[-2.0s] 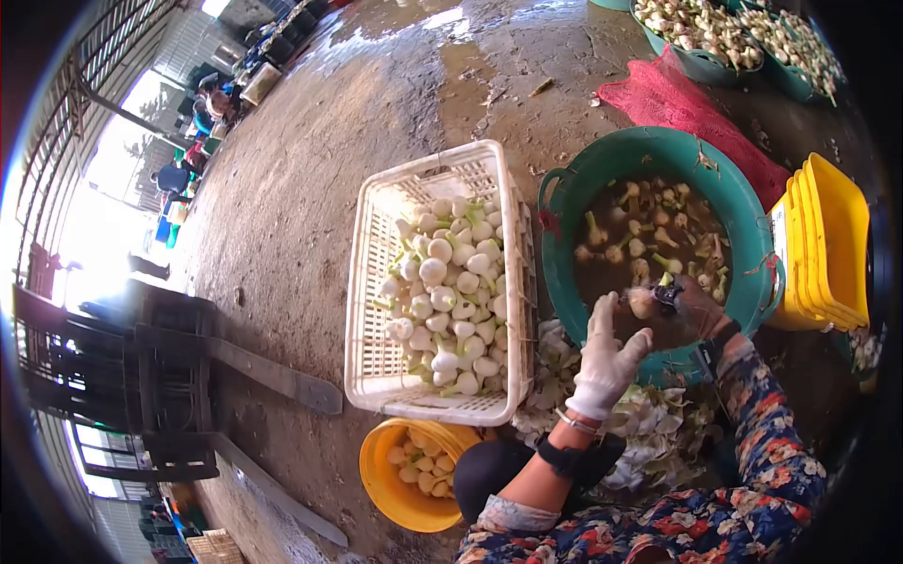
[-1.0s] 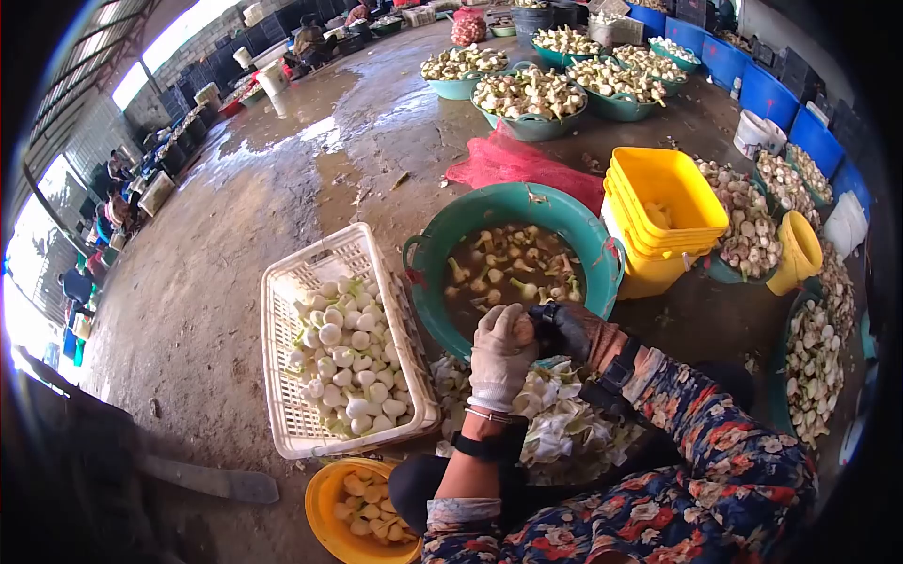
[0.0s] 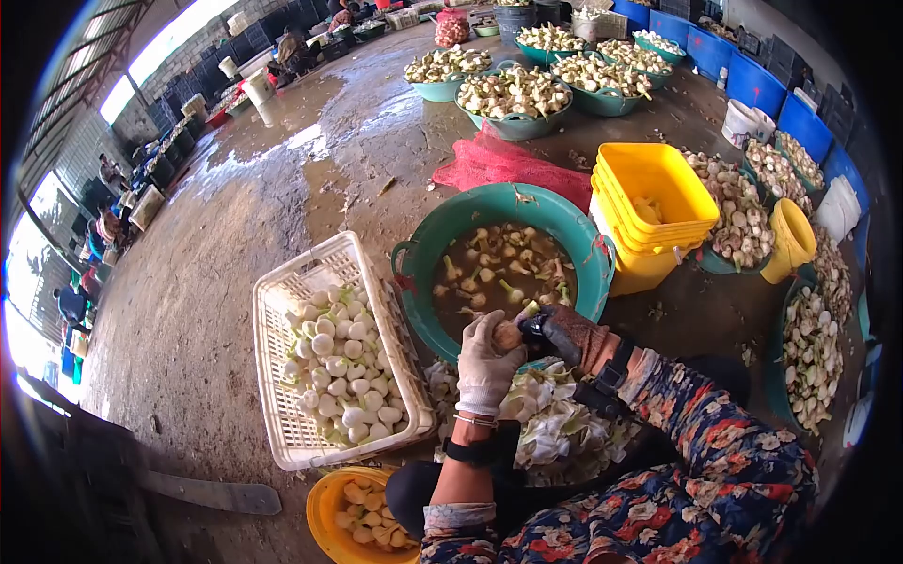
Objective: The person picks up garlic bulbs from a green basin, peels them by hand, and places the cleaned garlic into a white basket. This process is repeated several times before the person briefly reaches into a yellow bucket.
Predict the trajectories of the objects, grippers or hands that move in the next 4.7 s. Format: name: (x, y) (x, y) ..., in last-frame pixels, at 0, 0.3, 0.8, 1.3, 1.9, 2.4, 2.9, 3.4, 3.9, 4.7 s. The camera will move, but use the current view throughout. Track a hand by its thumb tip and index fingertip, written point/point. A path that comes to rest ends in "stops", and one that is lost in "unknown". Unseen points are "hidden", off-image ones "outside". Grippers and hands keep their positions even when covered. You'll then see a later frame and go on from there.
garlic bulb with short stem: (508, 334) (509, 328) (507, 320) (518, 344) (490, 330) hidden hidden hidden hidden hidden
left hand: (522, 347)/(502, 316) (485, 326)/(491, 318) (500, 330)/(476, 316) (510, 339)/(513, 319) (461, 325)/(481, 309) (286, 387)/(273, 383) (327, 393)/(308, 392) (292, 474)/(265, 467) (496, 334)/(479, 315) (512, 330)/(486, 297)
right hand: (523, 322)/(518, 329) (526, 331)/(519, 326) (531, 317)/(521, 318) (541, 320)/(540, 319) (510, 362)/(501, 357) (544, 330)/(541, 332) (533, 341)/(530, 345) (536, 319)/(534, 318) (503, 283)/(514, 282) (508, 328)/(506, 318)

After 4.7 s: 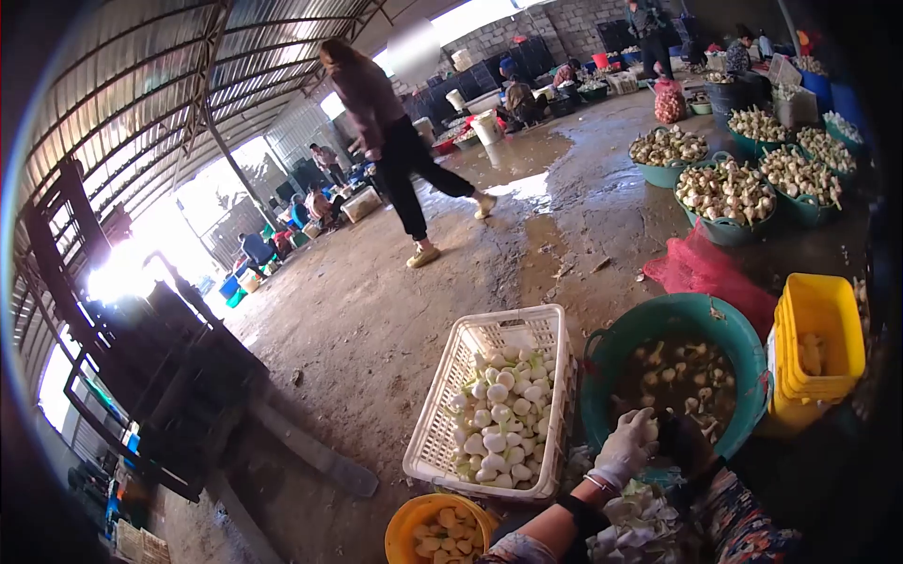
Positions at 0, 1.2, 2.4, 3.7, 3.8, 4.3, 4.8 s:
garlic bulb with short stem: (653, 427) (660, 445) (614, 424) hidden hidden hidden hidden
left hand: (655, 445)/(648, 410) (649, 438)/(660, 436) (596, 408)/(618, 406) (665, 454)/(666, 424) (671, 459)/(668, 427) (665, 469)/(664, 433) (661, 453)/(656, 429)
right hand: (654, 440)/(657, 430) (670, 453)/(662, 449) (675, 453)/(678, 448) (677, 426)/(673, 431) (675, 431)/(672, 436) (675, 443)/(668, 446) (668, 458)/(666, 460)

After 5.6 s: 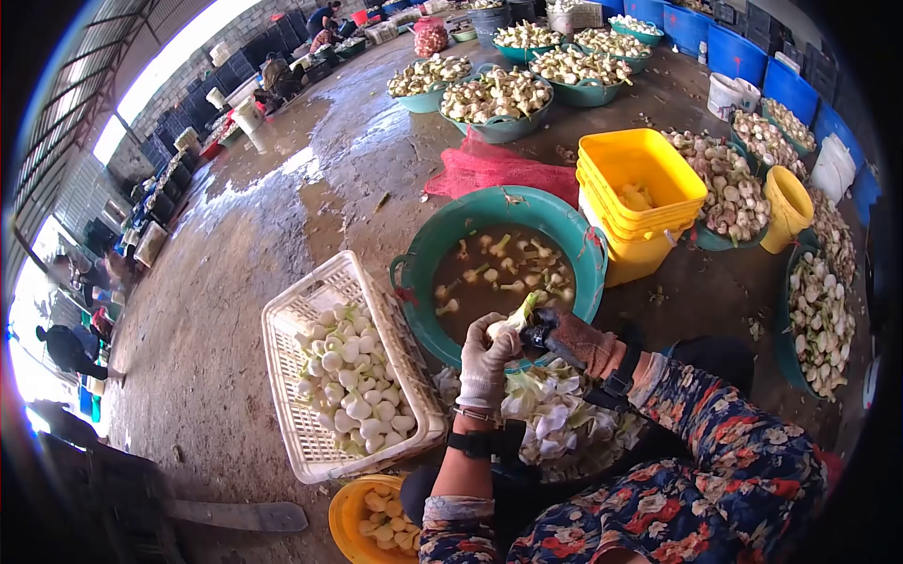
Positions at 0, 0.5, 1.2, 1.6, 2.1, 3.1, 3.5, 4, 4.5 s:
garlic bulb with green stem: (508, 329) (512, 331) (504, 334) (486, 335) (500, 326) (344, 362) hidden hidden hidden
garlic bulb with short stem: hidden hidden hidden hidden hidden hidden hidden (478, 321) (514, 331)
left hand: (510, 331)/(502, 317) (502, 333)/(504, 317) (506, 331)/(497, 315) (467, 328)/(483, 313) (482, 325)/(483, 318) (348, 363)/(377, 340) (426, 313)/(436, 309) (492, 327)/(469, 311) (523, 343)/(502, 315)
right hand: (525, 337)/(518, 328) (528, 332)/(519, 317) (525, 332)/(514, 337) (558, 405)/(551, 395) (516, 320)/(515, 315) (525, 306)/(530, 299) (492, 348)/(493, 343) (489, 308)/(482, 309) (525, 318)/(524, 327)

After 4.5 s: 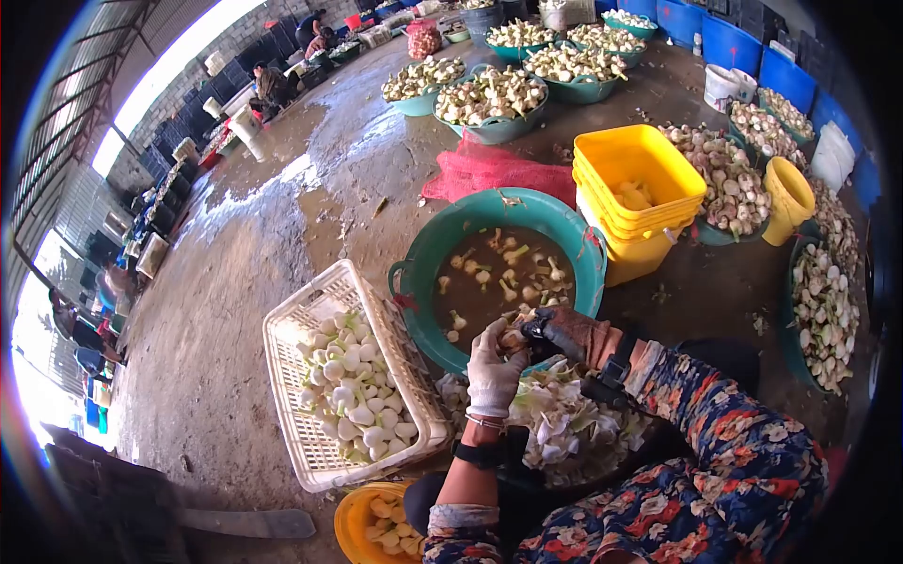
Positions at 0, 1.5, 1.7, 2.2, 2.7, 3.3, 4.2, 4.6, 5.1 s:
garlic bulb with short stem: (511, 338) (512, 344) (513, 359) (507, 342) (501, 350) (358, 351) hidden hidden hidden
garlic bulb with green stem: hidden hidden hidden hidden hidden hidden (477, 314) (500, 331) (496, 334)
left hand: (521, 350)/(499, 322) (513, 343)/(512, 331) (500, 349)/(509, 337) (510, 334)/(495, 322) (477, 333)/(500, 324) (346, 365)/(377, 349) (493, 327)/(461, 306) (512, 343)/(490, 318) (500, 338)/(503, 324)
right hand: (521, 326)/(521, 334) (529, 348)/(513, 346) (546, 343)/(546, 335) (520, 352)/(523, 347) (544, 385)/(543, 381) (535, 276)/(543, 273) (483, 293)/(481, 304) (509, 316)/(506, 324) (517, 334)/(508, 322)

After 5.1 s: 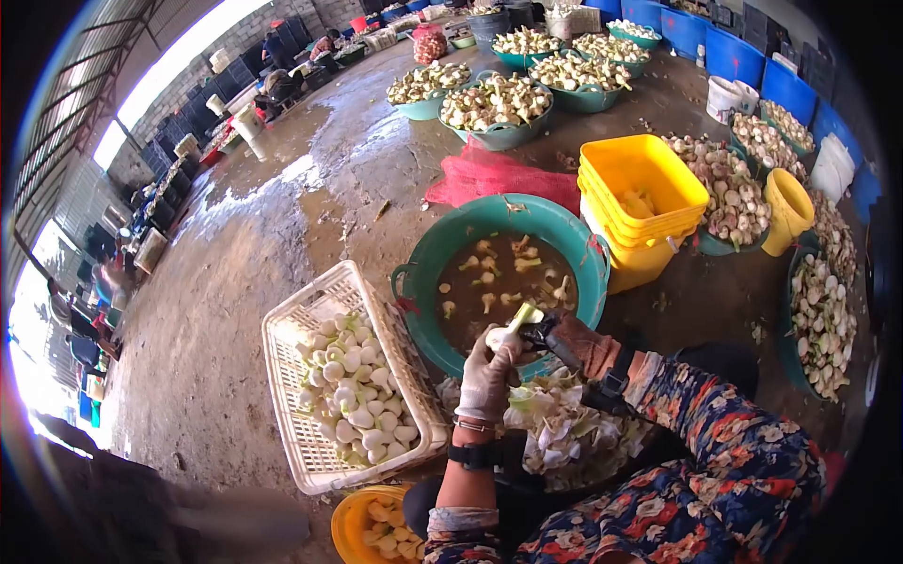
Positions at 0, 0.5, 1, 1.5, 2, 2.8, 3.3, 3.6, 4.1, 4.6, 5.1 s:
garlic bulb with green stem: (504, 337) (500, 348) (493, 342) (504, 323) (500, 325) (473, 325) hidden hidden hidden hidden hidden
left hand: (510, 340)/(511, 328) (502, 341)/(499, 330) (472, 333)/(489, 317) (496, 325)/(492, 316) (494, 332)/(488, 318) (460, 330)/(458, 319) (446, 319)/(449, 314) (462, 320)/(456, 317) (517, 337)/(497, 312) (521, 342)/(501, 323) (489, 334)/(494, 328)
right hand: (525, 337)/(516, 326) (526, 348)/(508, 337) (521, 365)/(517, 355) (511, 336)/(521, 324) (513, 333)/(521, 328) (492, 342)/(490, 336) (516, 303)/(516, 297) (514, 321)/(517, 320) (513, 317)/(508, 320) (523, 333)/(517, 333) (532, 348)/(516, 335)

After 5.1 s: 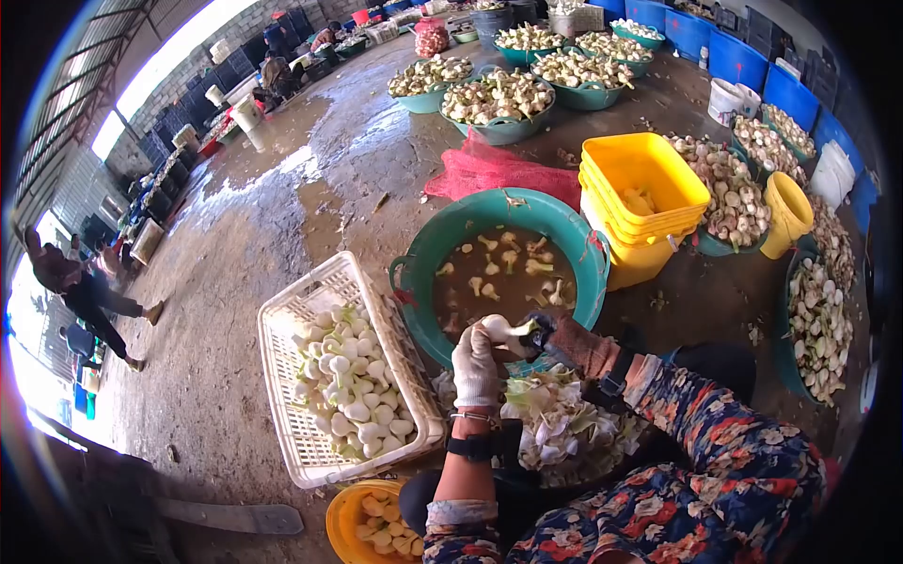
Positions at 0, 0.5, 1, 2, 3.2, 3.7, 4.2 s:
left hand: (490, 326)/(495, 321) (519, 333)/(512, 321) (464, 332)/(490, 318) (374, 423)/(353, 405) (511, 349)/(498, 326) stops
right hand: (532, 343)/(516, 329) (532, 345)/(521, 332) (554, 412)/(543, 388) (539, 333)/(537, 333) (510, 344)/(501, 338) (519, 329)/(513, 337) (527, 330)/(516, 336)

